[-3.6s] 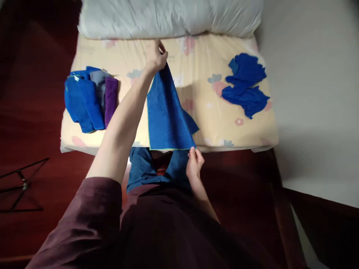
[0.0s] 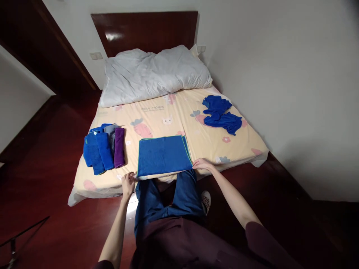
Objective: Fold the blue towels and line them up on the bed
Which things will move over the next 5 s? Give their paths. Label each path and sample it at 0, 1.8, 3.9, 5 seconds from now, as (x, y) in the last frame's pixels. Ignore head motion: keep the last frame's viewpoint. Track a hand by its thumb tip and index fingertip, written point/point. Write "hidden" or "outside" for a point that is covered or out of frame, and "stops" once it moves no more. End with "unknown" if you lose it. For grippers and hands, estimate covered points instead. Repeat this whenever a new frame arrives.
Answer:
blue towel with green trim: (164, 155) (165, 154) (164, 148) (163, 141)
left hand: (134, 177)/(134, 173) (195, 168)/(195, 169) unknown
right hand: (191, 169)/(192, 166) (187, 136)/(186, 138) (179, 125)/(181, 128) (161, 149)/(162, 142)

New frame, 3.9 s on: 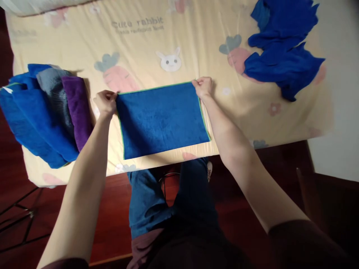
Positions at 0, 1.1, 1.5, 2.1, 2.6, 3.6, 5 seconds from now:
blue towel with green trim: (161, 120) (159, 113) (161, 122) (161, 122) (162, 123) (162, 125) (165, 128)
right hand: (192, 75)/(193, 80) (156, 127)/(158, 112) (185, 132)/(187, 116) (198, 149)/(195, 135) (209, 144)/(199, 137) (208, 136)/(205, 133) (210, 134)/(210, 134)

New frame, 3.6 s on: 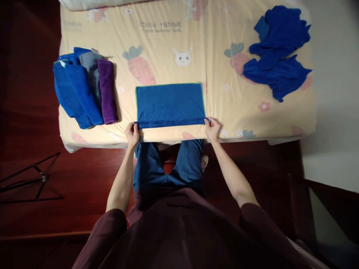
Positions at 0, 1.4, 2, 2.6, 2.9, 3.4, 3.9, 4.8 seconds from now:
left hand: (136, 123)/(138, 125) (136, 124)/(138, 126) (138, 124)/(138, 127) (138, 124)/(139, 126) (139, 125)/(139, 126) (139, 126)/(139, 125) (144, 136)/(144, 125) (138, 126)/(139, 122)
right hand: (206, 119)/(204, 117) (207, 116)/(207, 119) (206, 117)/(206, 119) (206, 117)/(205, 119) (206, 117)/(206, 119) (206, 118)/(206, 118) (204, 130)/(198, 121) (208, 125)/(202, 117)

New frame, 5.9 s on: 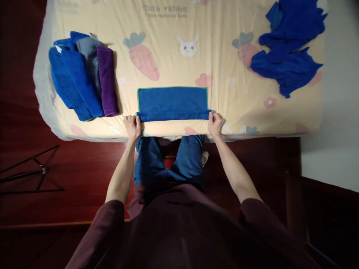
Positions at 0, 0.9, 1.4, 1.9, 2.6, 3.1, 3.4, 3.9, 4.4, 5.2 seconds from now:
blue towel with green trim: (173, 104) (172, 107) (173, 106) (173, 106) (174, 106) (174, 106) (173, 109) stops
left hand: (138, 117)/(137, 123) (139, 117)/(137, 123) (138, 117)/(138, 122) (142, 120)/(142, 115) (144, 124)/(144, 114) (141, 118)/(143, 115) (138, 116)/(138, 119) (138, 117)/(136, 118) (139, 118)/(136, 118) (140, 119)/(139, 115)
right hand: (211, 113)/(213, 121) (209, 112)/(213, 122) (209, 113)/(212, 122) (209, 115)/(206, 115) (206, 123)/(204, 113) (209, 120)/(204, 113) (209, 116)/(208, 114) stops

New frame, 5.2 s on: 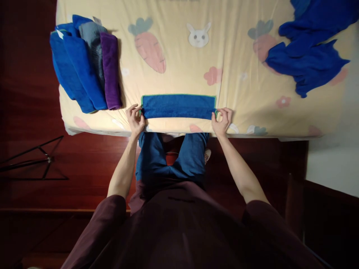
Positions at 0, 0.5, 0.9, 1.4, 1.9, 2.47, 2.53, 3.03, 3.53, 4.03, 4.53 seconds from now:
blue towel with green trim: (178, 106) (178, 112) (176, 121) (174, 127) (174, 123) (175, 122) (174, 123) (173, 122) (173, 120) stops
left hand: (143, 113)/(142, 110) (148, 119)/(147, 110) (144, 116)/(150, 115) (139, 122)/(141, 117) (138, 112)/(139, 111) (139, 112)/(137, 107) (140, 112)/(139, 105) (162, 120)/(159, 107) (161, 127)/(157, 119) (155, 105)/(155, 107) (154, 96)/(155, 94)
right hand: (214, 113)/(216, 109) (210, 118)/(209, 111) (213, 121)/(209, 114) (212, 121)/(211, 119) (212, 115)/(217, 120) (212, 114)/(213, 114) (211, 114)/(215, 108) (191, 122)/(192, 107) (200, 115)/(198, 106) (194, 114)/(195, 112) (195, 121)/(195, 114)

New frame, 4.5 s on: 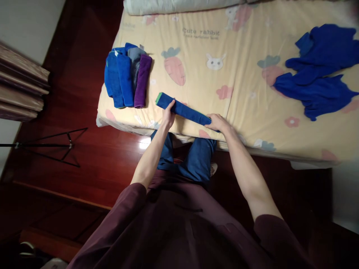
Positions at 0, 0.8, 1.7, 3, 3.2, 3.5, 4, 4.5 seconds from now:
blue towel with green trim: (187, 113) (109, 58) (119, 80) (130, 68) (138, 78) stops
plain bright blue towel: (305, 88) (305, 88) (305, 88) (305, 88) (305, 88) (305, 88) (306, 84) (265, 90)
left hand: (173, 98)/(174, 98) (128, 62)/(127, 56) (129, 83)/(125, 80) (141, 91)/(145, 85) (149, 93)/(152, 87) (199, 123)/(203, 117) (203, 127)/(207, 121) (203, 127)/(206, 121)
right hand: (205, 126)/(206, 120) (127, 104)/(132, 99) (127, 107)/(134, 104) (130, 113)/(122, 102) (146, 118)/(141, 113) (223, 108)/(221, 106) (299, 72)/(298, 73) (243, 118)/(239, 118)

